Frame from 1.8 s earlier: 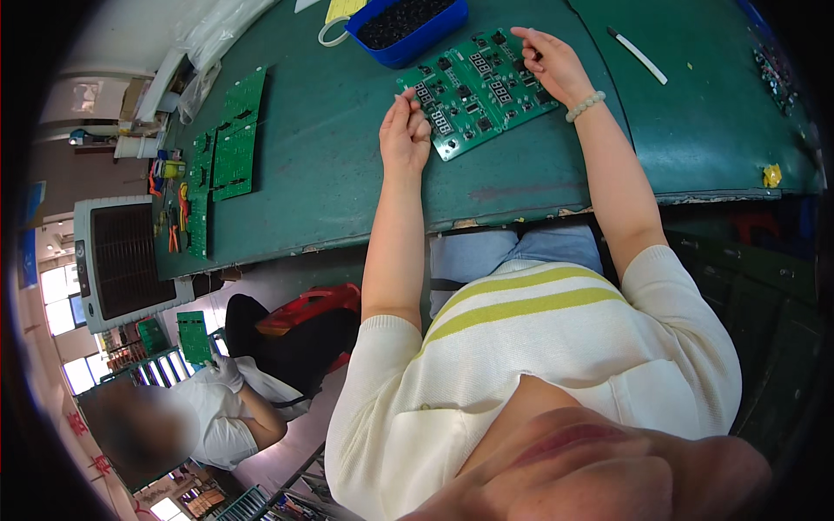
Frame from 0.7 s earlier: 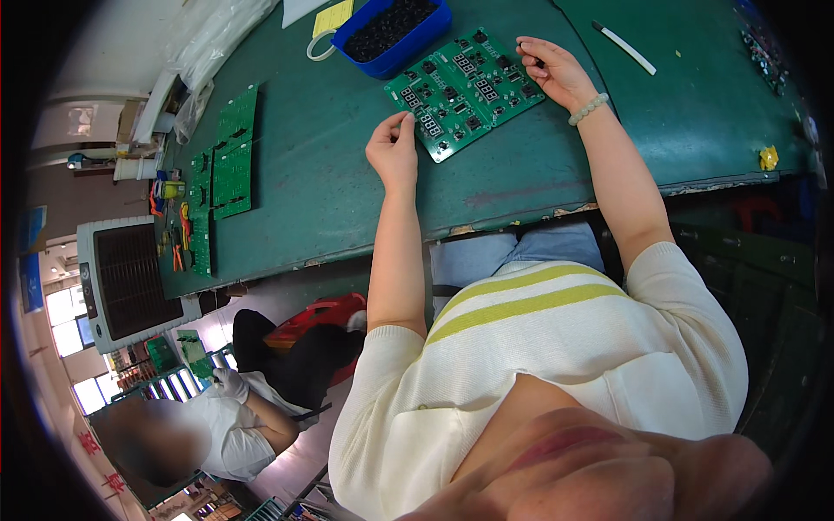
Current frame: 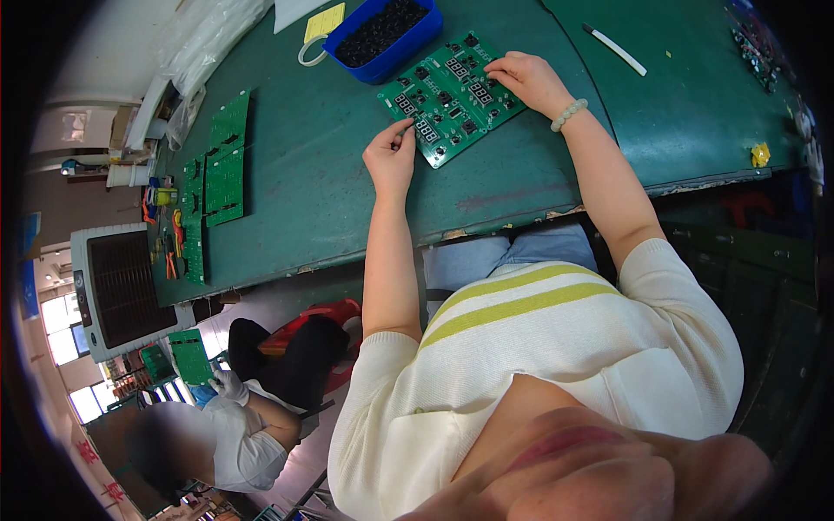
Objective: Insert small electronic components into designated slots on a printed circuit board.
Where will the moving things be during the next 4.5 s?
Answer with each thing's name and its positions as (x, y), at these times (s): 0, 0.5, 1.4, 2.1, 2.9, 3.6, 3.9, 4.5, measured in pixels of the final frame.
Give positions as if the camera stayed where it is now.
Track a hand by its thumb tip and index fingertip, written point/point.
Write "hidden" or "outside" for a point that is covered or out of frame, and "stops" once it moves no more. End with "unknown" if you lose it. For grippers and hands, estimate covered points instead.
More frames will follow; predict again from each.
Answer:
handful of small black components: hidden hidden (382, 160) (391, 156) (401, 147) (401, 146) (404, 145) hidden
left hand: (411, 131)/(409, 122) (412, 129)/(410, 125) (374, 138)/(378, 123) (388, 124)/(392, 111) (421, 132)/(418, 127) stops
right hand: (497, 75)/(492, 70) (495, 74)/(490, 72) (498, 74)/(494, 72) (506, 74)/(500, 72) (517, 43)/(503, 39) (501, 67)/(499, 62) (501, 76)/(504, 75) (501, 73)/(503, 73)

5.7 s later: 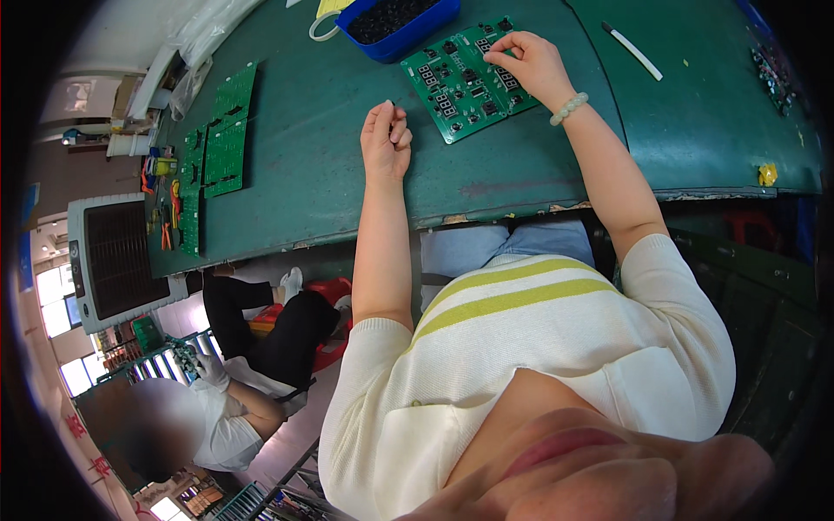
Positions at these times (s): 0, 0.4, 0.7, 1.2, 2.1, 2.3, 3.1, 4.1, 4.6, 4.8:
handful of small black components: (392, 135) (408, 129) (423, 123) (428, 125) (393, 128) (365, 142) hidden hidden hidden hidden
handful of small black components: (509, 53) hidden hidden hidden (522, 52) (537, 54) (545, 69) hidden hidden hidden
left hand: (388, 106)/(391, 106) (423, 106)/(419, 110) (441, 118)/(433, 117) (440, 119)/(435, 116) (412, 115)/(410, 117) (350, 121)/(361, 112) (420, 117)/(417, 117) (433, 135)/(424, 132) (436, 134)/(433, 129) (439, 134)/(435, 129)
right hand: (495, 61)/(501, 55) (490, 72)/(496, 69) (492, 69)/(494, 67) (497, 60)/(495, 57) (516, 35)/(508, 37) (524, 35)/(517, 32) (528, 57)/(518, 56) (516, 85)/(519, 75) (522, 81)/(528, 74) (520, 81)/(527, 75)

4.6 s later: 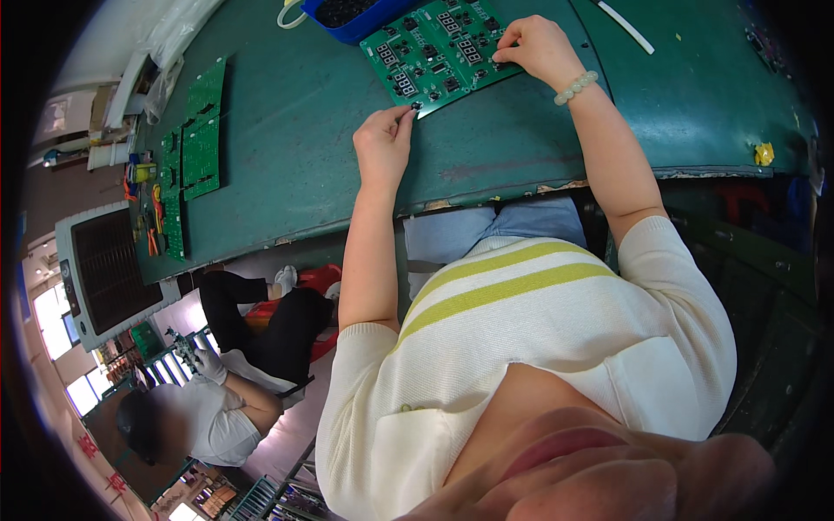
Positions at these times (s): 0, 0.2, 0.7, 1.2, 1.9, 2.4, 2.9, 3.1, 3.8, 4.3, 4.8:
handful of small black components: hidden hidden hidden (369, 141) (393, 134) (392, 120) hidden hidden hidden (385, 102) (385, 88)
left hand: (412, 116)/(408, 111) (415, 115)/(411, 110) (417, 114)/(410, 111) (361, 117)/(366, 105) (394, 102)/(401, 97) (399, 90)/(401, 85) (428, 91)/(421, 83) (429, 94)/(427, 83) (429, 92)/(428, 89) (383, 80)/(390, 70) (410, 72)/(410, 69)
right hand: (501, 55)/(508, 48) (499, 56)/(507, 49) (510, 50)/(510, 45) (515, 58)/(514, 54) (507, 56)/(502, 52) (581, 42)/(593, 43) (553, 22)/(546, 15) (511, 45)/(505, 39) (495, 61)/(500, 58) (513, 8)/(499, 1) (489, 30)/(475, 29)

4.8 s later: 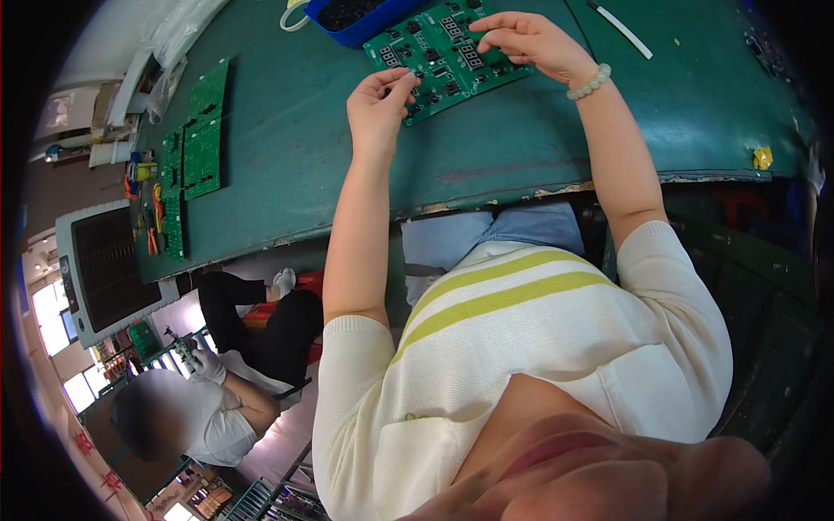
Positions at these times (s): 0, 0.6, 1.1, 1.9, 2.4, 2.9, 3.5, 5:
handful of small black components: (387, 91) hidden hidden (388, 111) (375, 106) hidden hidden hidden
left hand: (412, 76)/(412, 73) (439, 92)/(437, 89) (434, 84)/(429, 84) (388, 80)/(398, 77) (371, 76)/(388, 71) (391, 61)/(393, 63) (410, 69)/(402, 76) (413, 72)/(413, 70)
right hand: (491, 35)/(477, 34) (485, 61)/(478, 57) (483, 88)/(480, 83) (474, 67)/(476, 65) (524, 7)/(514, 12) (461, 55)/(460, 49) (461, 62)/(464, 59) (490, 9)/(474, 20)

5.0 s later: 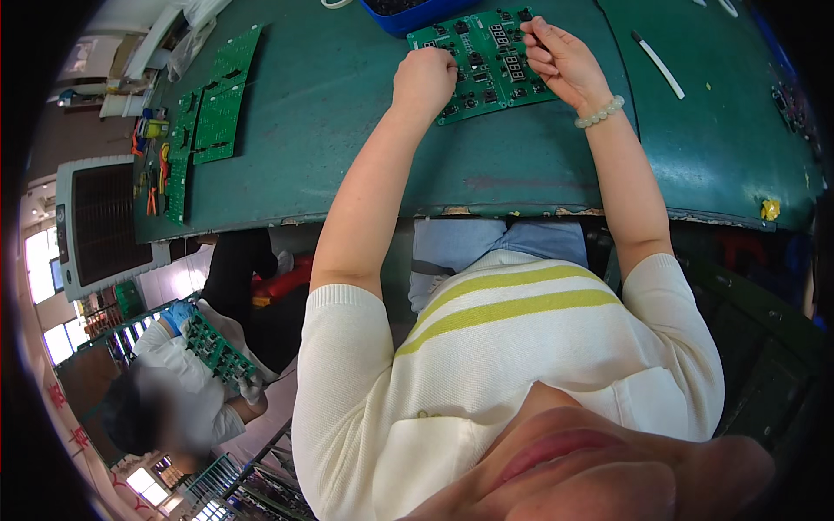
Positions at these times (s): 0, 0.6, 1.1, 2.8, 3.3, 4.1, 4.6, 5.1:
green circuit board with digit displays: (485, 64) (485, 64) (485, 64) (485, 64) (485, 64) (485, 64) (486, 63) (504, 34)
left hand: (452, 71)/(452, 68) (436, 47)/(444, 50) (464, 47)/(457, 51) (452, 66)/(445, 62) (461, 71)/(451, 71) (433, 24)/(455, 36) outside (371, 490)/(382, 472)
right hand: (541, 24)/(523, 31) (534, 40)/(525, 33) (540, 40)/(545, 37) (490, 82)/(492, 79) (492, 85)/(496, 85) (515, 42)/(496, 76) (470, 128)/(463, 82) (520, 76)/(523, 47)

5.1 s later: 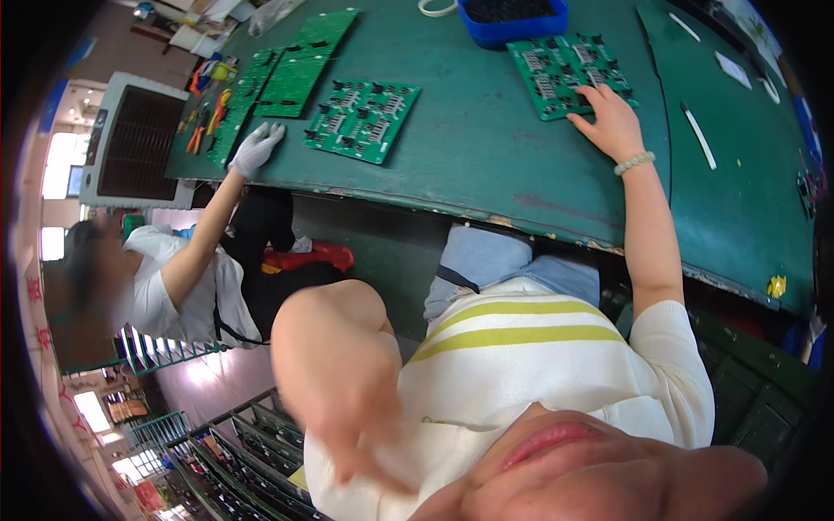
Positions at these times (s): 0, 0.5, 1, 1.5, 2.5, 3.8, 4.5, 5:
green circuit board with digit displays: (571, 76) (589, 64) (598, 69) stops
green circuit board with digit displays: (364, 120) (358, 122) (415, 123) (469, 130) (505, 139) stops
left hand: (353, 471)/(370, 453) (360, 166)/(345, 132) (459, 159)/(449, 144) (496, 167)/(477, 145) (426, 121)/(432, 117) (464, 157)/(460, 154) (517, 111)/(522, 103) (495, 77)/(505, 80)
right hand: (575, 118)/(583, 92) (606, 93)/(614, 75) (603, 80)/(598, 73) (561, 103)/(552, 93) (560, 121)/(562, 115) (558, 119)/(559, 114) (546, 114)/(535, 104) (586, 86)/(584, 85)

